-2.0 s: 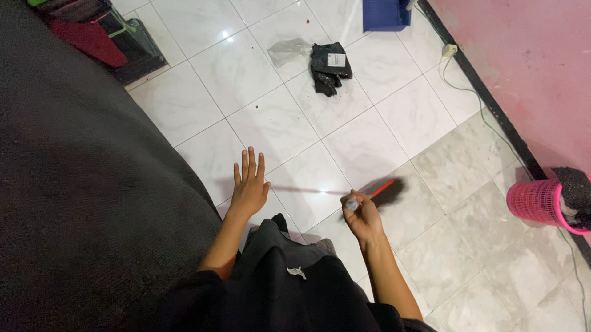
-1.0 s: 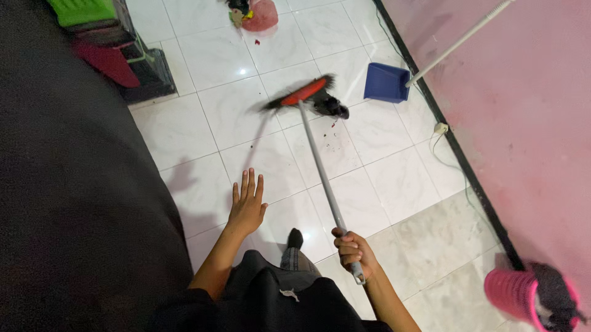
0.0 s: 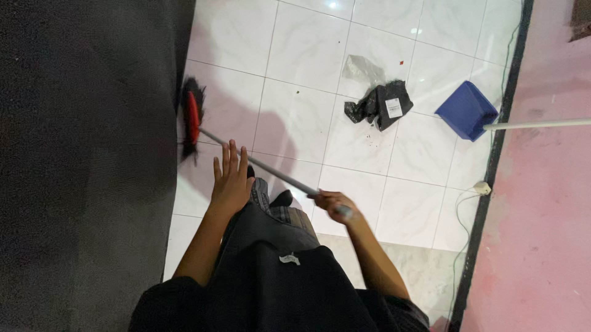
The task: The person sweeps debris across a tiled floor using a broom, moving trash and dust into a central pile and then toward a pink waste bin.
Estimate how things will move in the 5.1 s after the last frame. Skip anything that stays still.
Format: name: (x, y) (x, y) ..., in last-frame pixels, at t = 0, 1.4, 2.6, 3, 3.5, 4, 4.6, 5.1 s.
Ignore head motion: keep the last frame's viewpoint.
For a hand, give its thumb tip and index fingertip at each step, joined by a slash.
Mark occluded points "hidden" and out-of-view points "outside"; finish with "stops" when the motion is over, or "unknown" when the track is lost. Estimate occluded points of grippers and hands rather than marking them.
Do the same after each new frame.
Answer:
broom with red head and gray handle: (259, 164) (295, 52) outside outside outside outside outside outside
left hand: (254, 176)/(242, 145) outside outside outside outside outside outside outside
right hand: (325, 189)/(316, 192) (345, 110)/(340, 107) outside outside outside outside outside outside

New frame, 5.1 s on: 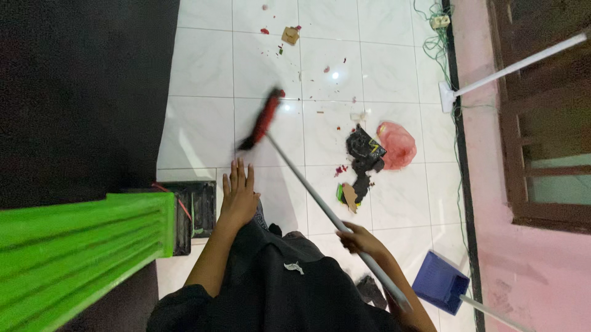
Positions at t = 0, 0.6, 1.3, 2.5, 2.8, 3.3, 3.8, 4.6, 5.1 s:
broom with red head and gray handle: (314, 195) (212, 136) (305, 87) (302, 23) (313, 13) outside outside outside outside
torn brown cardboard piece: (290, 35) (290, 35) (290, 35) (290, 35) outside (343, 65) stops
left hand: (259, 195)/(249, 165) (211, 81)/(196, 46) (196, 43)/(179, 9) outside outside outside outside outside outside
right hand: (337, 232)/(334, 223) (247, 158)/(246, 151) (316, 108)/(313, 111) (312, 38)/(311, 44) (320, 33)/(321, 38) outside outside outside outside

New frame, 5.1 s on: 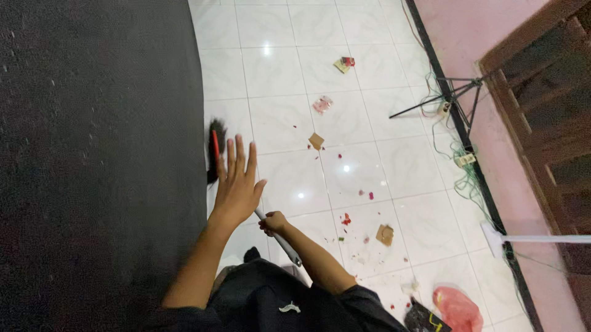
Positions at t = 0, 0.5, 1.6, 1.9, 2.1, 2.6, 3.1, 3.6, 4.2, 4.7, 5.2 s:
broom with red head and gray handle: (258, 211) (341, 316) (228, 215) (261, 214) (299, 234) (297, 177) (252, 124) (340, 154) (369, 158) (279, 54) (274, 25)
flat brown cardboard square: (316, 141) (316, 141) (316, 141) (316, 141) (316, 141) (316, 141) (316, 141) (317, 141) (347, 211) stops
pink and white wrapper: (322, 105) (322, 105) (322, 105) (322, 105) (322, 105) (322, 105) (322, 105) (350, 76) (387, 79) (417, 144) (417, 144)
left hand: (265, 182)/(250, 145) (325, 321)/(322, 282) (256, 250)/(252, 216) (242, 213)/(241, 182) (252, 201)/(254, 170) (260, 159)/(258, 131) (271, 124)/(266, 99) (298, 127)/(299, 101) (303, 106)/(303, 77) (280, 48)/(276, 23) (288, 14)/outside
right hand: (259, 221)/(260, 222) outside (253, 248)/(252, 244) (286, 247)/(284, 252) (315, 275)/(312, 276) (310, 215)/(310, 212) (274, 143)/(272, 148) (354, 184)/(354, 189) (379, 183)/(377, 185) (301, 83)/(298, 84) (292, 49)/(294, 51)

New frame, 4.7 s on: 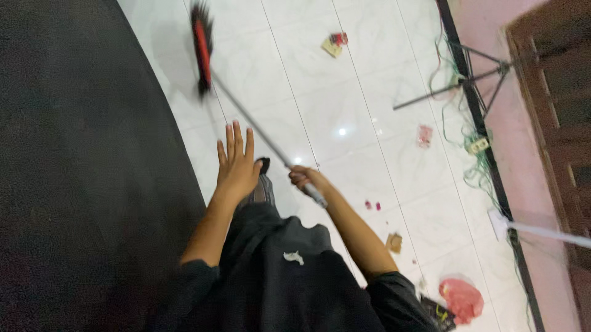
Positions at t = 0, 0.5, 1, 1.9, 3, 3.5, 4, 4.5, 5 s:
broom with red head and gray handle: (257, 130) (239, 67) (324, 55) (354, 224) (183, 118) (209, 100) (330, 264) (372, 325) (259, 190)
torn brown cardboard piece: (394, 243) (394, 243) (394, 243) (394, 243) (394, 243) (394, 243) (394, 243) outside (413, 290)
flat brown cardboard square: (355, 228) (355, 228) (355, 228) (355, 228) (355, 228) (355, 228) (355, 228) outside hidden
small red packet: (339, 39) (339, 39) (339, 39) (374, 201) (376, 200) (376, 200) (376, 200) (434, 275) (433, 263)
pale yellow packet: (331, 47) (331, 47) (331, 47) (361, 199) (362, 199) (362, 199) (362, 199) (404, 313) (404, 313)
left hand: (261, 160)/(247, 126) (261, 89)/(257, 52) (281, 94)/(284, 56) (308, 203)/(322, 169) (193, 127)/(177, 86) (217, 136)/(211, 94) (295, 251)/(310, 219) (250, 260)/(257, 226) (211, 203)/(203, 165)
right hand: (294, 168)/(290, 168) (271, 98)/(274, 104) (326, 83)/(328, 90) (359, 252)/(353, 252) (211, 143)/(210, 149) (228, 131)/(229, 139) (328, 300)/(328, 313) outside (269, 242)/(267, 237)

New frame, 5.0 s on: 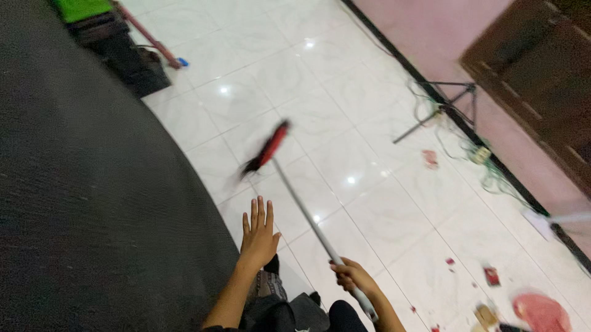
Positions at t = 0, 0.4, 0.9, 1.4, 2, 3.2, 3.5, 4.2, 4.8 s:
broom with red head and gray handle: (310, 221) (221, 191) (306, 228) outside (411, 281) outside outside (350, 176) (438, 206)
left hand: (279, 235)/(267, 203) (250, 200)/(237, 170) (294, 229)/(292, 196) (371, 291)/(382, 257) (336, 275)/(336, 240) (395, 307)/(410, 272) (382, 286)/(396, 251) (376, 175)/(386, 145) (429, 167)/(448, 143)
right hand: (333, 265)/(329, 264) (251, 222)/(252, 220) (339, 267)/(338, 273) outside outside outside outside (372, 208)/(370, 211) (452, 253)/(442, 253)

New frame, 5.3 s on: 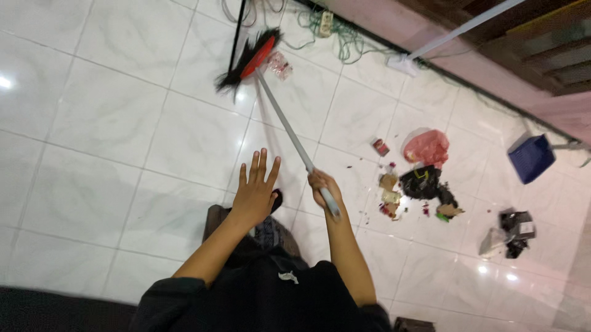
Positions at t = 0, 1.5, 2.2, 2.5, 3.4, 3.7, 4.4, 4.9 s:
broom with red head and gray handle: (288, 130) (171, 271) (381, 307) (367, 308) outside outside outside outside
left hand: (276, 193)/(276, 156) (196, 291)/(171, 265) outside outside outside outside outside outside
right hand: (316, 170)/(314, 173) (223, 272)/(225, 275) (378, 328)/(375, 329) outside outside outside outside outside

